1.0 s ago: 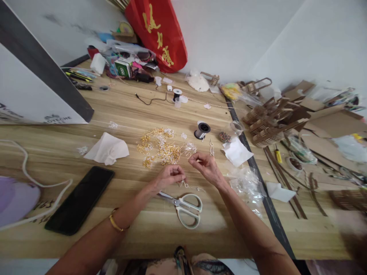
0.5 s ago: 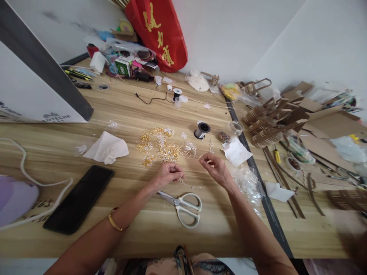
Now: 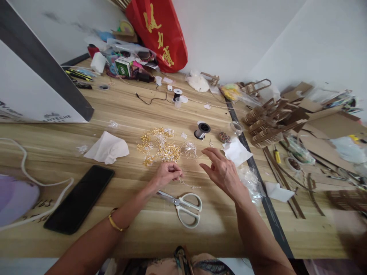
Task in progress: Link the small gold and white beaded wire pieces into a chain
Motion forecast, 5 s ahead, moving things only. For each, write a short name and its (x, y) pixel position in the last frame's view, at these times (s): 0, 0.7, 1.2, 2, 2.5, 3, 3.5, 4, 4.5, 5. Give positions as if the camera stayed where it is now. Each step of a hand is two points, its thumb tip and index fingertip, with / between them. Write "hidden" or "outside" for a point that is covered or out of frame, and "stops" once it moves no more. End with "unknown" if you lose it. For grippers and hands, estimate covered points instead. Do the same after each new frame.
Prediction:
right hand: (203, 164)/(202, 153) (186, 171)/(183, 171) (184, 173)/(184, 172) (184, 170)/(183, 172) (185, 172)/(185, 173) (186, 168)/(187, 170) (185, 169)/(184, 171) (185, 167)/(183, 169) (188, 173)/(183, 168) (180, 175)/(177, 168)

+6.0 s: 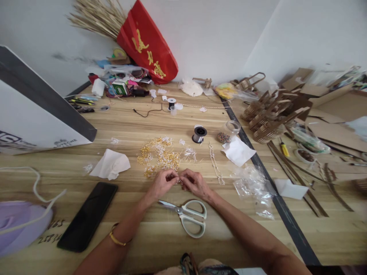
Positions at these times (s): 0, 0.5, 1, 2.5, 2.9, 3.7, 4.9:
left hand: (179, 178)/(178, 181) (181, 179)/(178, 182) (182, 182)/(179, 183) (183, 185)/(180, 180) (179, 182)/(180, 179) (179, 178)/(182, 180) (178, 178)/(177, 177)

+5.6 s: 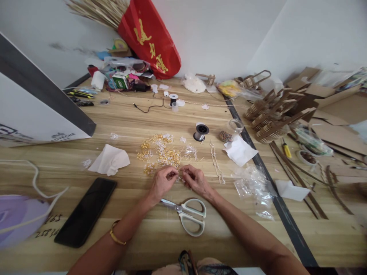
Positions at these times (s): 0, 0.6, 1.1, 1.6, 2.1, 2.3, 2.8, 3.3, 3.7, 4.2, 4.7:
left hand: (177, 175)/(179, 177) (177, 174)/(179, 175) (179, 174)/(180, 175) (179, 173)/(179, 172) (177, 169)/(175, 171) (176, 166)/(173, 168) (175, 166)/(172, 169) (169, 162)/(166, 165) (168, 161)/(165, 163) (172, 163)/(168, 155) (182, 174)/(178, 183)
right hand: (183, 174)/(180, 172) (180, 176)/(180, 178) (179, 176)/(180, 178) (181, 174)/(181, 177) (181, 175)/(182, 178) (181, 174)/(182, 178) (182, 174)/(183, 178) (182, 177)/(182, 181) (181, 178)/(182, 182) (184, 174)/(184, 176) (185, 173)/(185, 176)

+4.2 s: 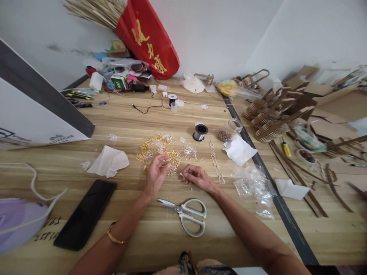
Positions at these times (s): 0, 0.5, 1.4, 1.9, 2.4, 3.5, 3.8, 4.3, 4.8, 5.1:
left hand: (171, 164)/(167, 156) (182, 174)/(178, 184) (181, 175)/(180, 177) (182, 178)/(180, 178) (183, 180)/(181, 180) (181, 179)/(179, 179) (181, 179)/(178, 179) (181, 177)/(180, 177) (179, 179)/(181, 180) (176, 178)/(176, 181)

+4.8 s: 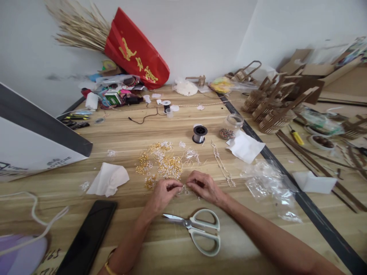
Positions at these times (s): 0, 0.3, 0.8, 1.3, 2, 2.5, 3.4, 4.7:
left hand: (183, 188)/(185, 189) (179, 188)/(180, 192) (182, 185)/(177, 190) (184, 187)/(181, 184) (185, 191)/(183, 189) (186, 191)/(185, 191) (185, 189)/(184, 189) (184, 187)/(184, 188)
right hand: (188, 185)/(187, 186) (188, 183)/(189, 186) (188, 184)/(190, 186) (188, 185)/(188, 187) (187, 191)/(181, 190) stops

